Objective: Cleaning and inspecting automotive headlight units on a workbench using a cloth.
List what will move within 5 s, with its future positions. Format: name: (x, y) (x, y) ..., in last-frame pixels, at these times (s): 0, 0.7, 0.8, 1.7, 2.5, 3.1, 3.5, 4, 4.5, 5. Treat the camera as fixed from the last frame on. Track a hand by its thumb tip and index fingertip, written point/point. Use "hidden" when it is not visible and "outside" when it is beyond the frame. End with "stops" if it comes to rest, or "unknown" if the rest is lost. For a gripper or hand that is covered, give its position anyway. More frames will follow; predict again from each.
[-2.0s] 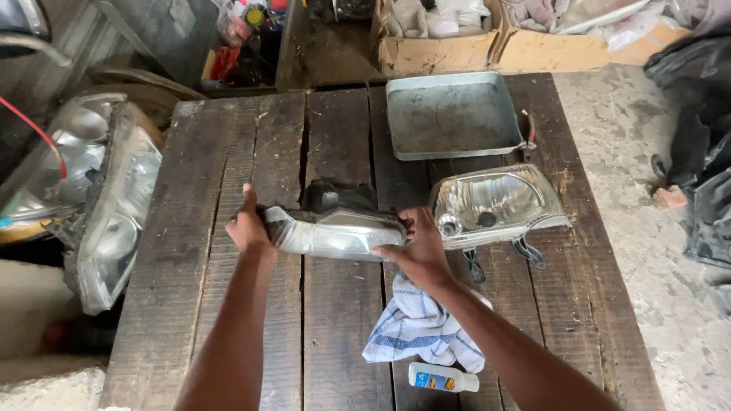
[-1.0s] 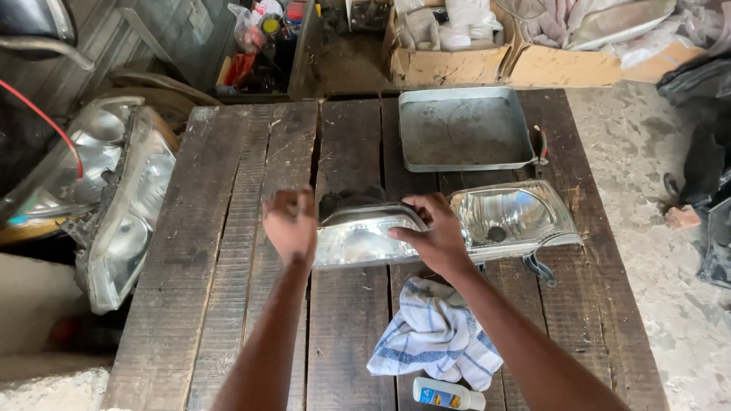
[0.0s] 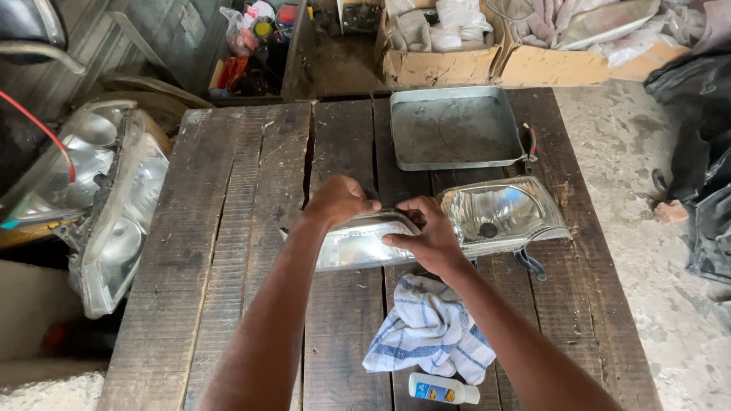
left hand: (383, 209)/(367, 209) (366, 209)/(355, 207) (377, 214)/(359, 210) (364, 212)/(358, 197) (352, 215)/(361, 198) (361, 211)/(361, 194) (354, 217)/(366, 196) (359, 215)/(358, 191) (357, 208)/(330, 185) (361, 220)/(340, 201)

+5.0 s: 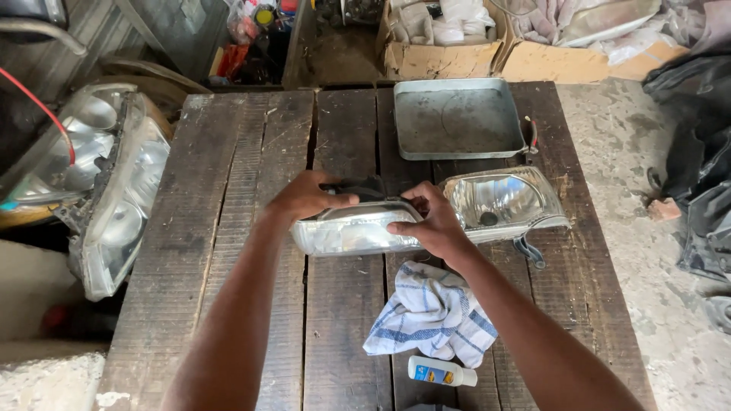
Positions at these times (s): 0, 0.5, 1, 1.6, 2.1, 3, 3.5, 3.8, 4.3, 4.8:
left hand: (367, 200)/(345, 183) (360, 192)/(347, 182) (356, 195)/(343, 178) (331, 209)/(337, 179) (395, 199)/(365, 192) (383, 186)/(381, 185) (356, 199)/(347, 176) (329, 182)/(328, 172) (337, 197)/(322, 191) (329, 185)/(323, 195)
right hand: (385, 225)/(403, 197) (384, 224)/(403, 197) (384, 223)/(402, 195) (386, 225)/(404, 196) (384, 221)/(402, 194) (385, 218)/(403, 193) (384, 220)/(402, 194) (384, 218)/(404, 192) (384, 216)/(402, 190) (368, 196)/(401, 178)

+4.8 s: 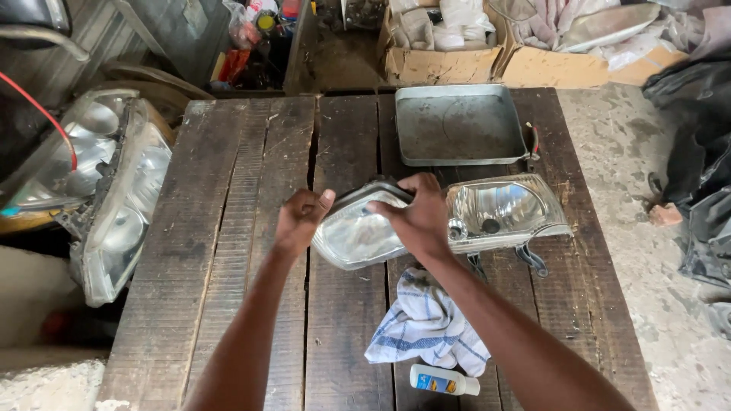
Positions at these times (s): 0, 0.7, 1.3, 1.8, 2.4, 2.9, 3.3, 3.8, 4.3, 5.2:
clear headlight unit with black housing: (361, 226) (382, 232) (356, 221) (350, 222) (376, 227) (375, 221) (353, 219) stops
left hand: (330, 193)/(323, 202) (389, 174)/(371, 194) (343, 172)/(332, 183) (334, 181)/(323, 185) (357, 158)/(364, 184) (350, 152)/(356, 179) (311, 151)/(326, 176) (309, 150)/(325, 175) (315, 150)/(328, 176) (318, 149)/(330, 174)
right hand: (369, 204)/(402, 186) (420, 192)/(424, 195) (374, 191)/(365, 193) (387, 212)/(373, 187) (361, 199)/(373, 206) (383, 205)/(379, 191) (396, 212)/(385, 188) (389, 204)/(378, 182) (393, 204)/(377, 183) (397, 206)/(392, 193)

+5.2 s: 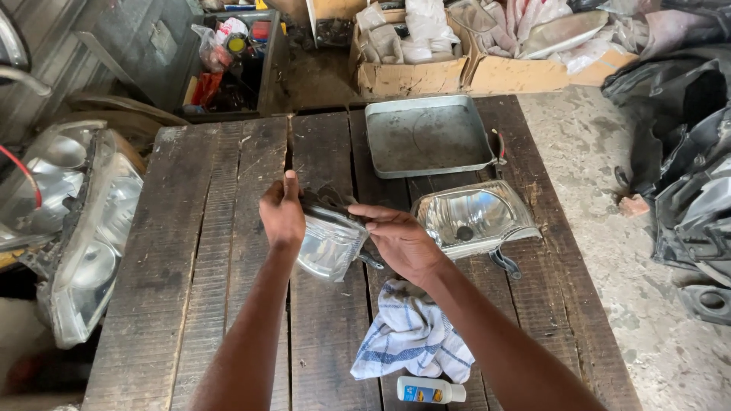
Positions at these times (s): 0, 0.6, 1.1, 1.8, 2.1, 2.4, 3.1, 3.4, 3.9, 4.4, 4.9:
clear headlight unit with black housing: (330, 236) (323, 238) (323, 242) (324, 239) (320, 245) (322, 248) (311, 249) (315, 249) (330, 233) (297, 248) (317, 214)
left hand: (287, 173)/(301, 196) (293, 174)/(295, 197) (357, 236)/(335, 195) (291, 223)/(273, 213) (301, 232)/(279, 218) (301, 228)/(282, 220) (318, 235)/(303, 207) (328, 236)/(312, 205) (348, 250)/(339, 220) (283, 214)/(273, 216) (305, 190)/(288, 163)
right hand: (367, 224)/(360, 212) (364, 222)/(360, 206) (373, 209)/(367, 204) (370, 214)/(367, 203) (379, 230)/(368, 221) (370, 239)/(361, 233) (389, 194)/(377, 204) (374, 222)/(373, 212) (375, 229)/(367, 235) (346, 271)/(342, 273) (400, 185)/(401, 199)

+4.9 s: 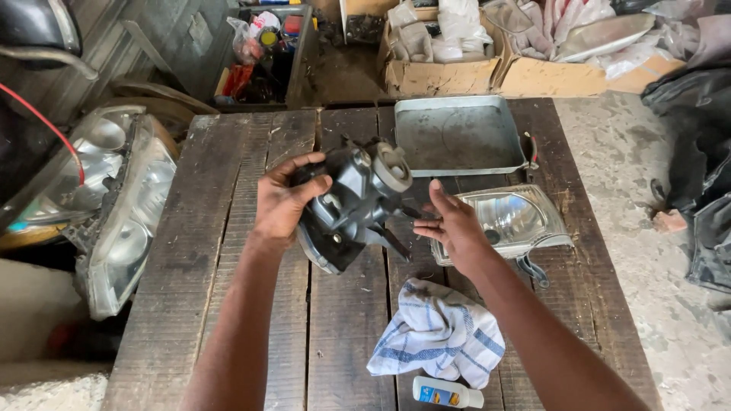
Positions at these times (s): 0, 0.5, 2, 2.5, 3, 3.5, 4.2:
clear headlight unit with black housing: (348, 205) (355, 213) (360, 221) (356, 222) (355, 227) (354, 224) (341, 213)
left hand: (338, 180)/(323, 153) (348, 199)/(336, 157) (330, 248)/(326, 182) (327, 244)/(318, 184) (320, 250)/(317, 187) (322, 242)/(319, 185) (327, 229)/(310, 176)
right hand: (433, 181)/(430, 196) (407, 198)/(402, 183) (461, 182)/(443, 185) (443, 200)/(444, 189) (434, 184)/(420, 195) (436, 176)/(425, 189) (402, 237)/(401, 217)

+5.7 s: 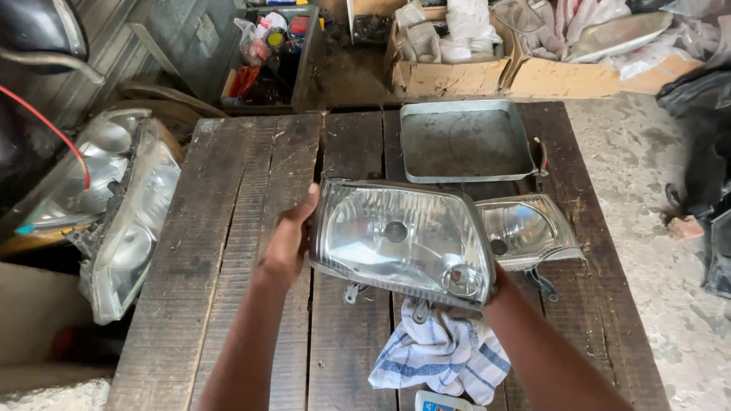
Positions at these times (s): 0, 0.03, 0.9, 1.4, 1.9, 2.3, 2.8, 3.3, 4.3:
clear headlight unit with black housing: (400, 240) (400, 241) (352, 226) (350, 231) (346, 231) (347, 231) (352, 233) (348, 231) (357, 223)
left hand: (314, 200)/(323, 215) (316, 193)/(325, 211) (262, 217)/(283, 230) (278, 218)/(290, 233) (380, 196)/(354, 172) (397, 196)/(366, 179) (302, 205)/(288, 212) (390, 230)/(373, 197) (298, 215)/(297, 217)
right hand: (414, 193)/(404, 209) (414, 194)/(405, 210) (419, 190)/(416, 204) (413, 200)/(401, 220) (407, 197)/(396, 213) (405, 199)/(401, 215) (414, 206)/(404, 229) (415, 205)/(410, 215) (414, 201)/(410, 212)

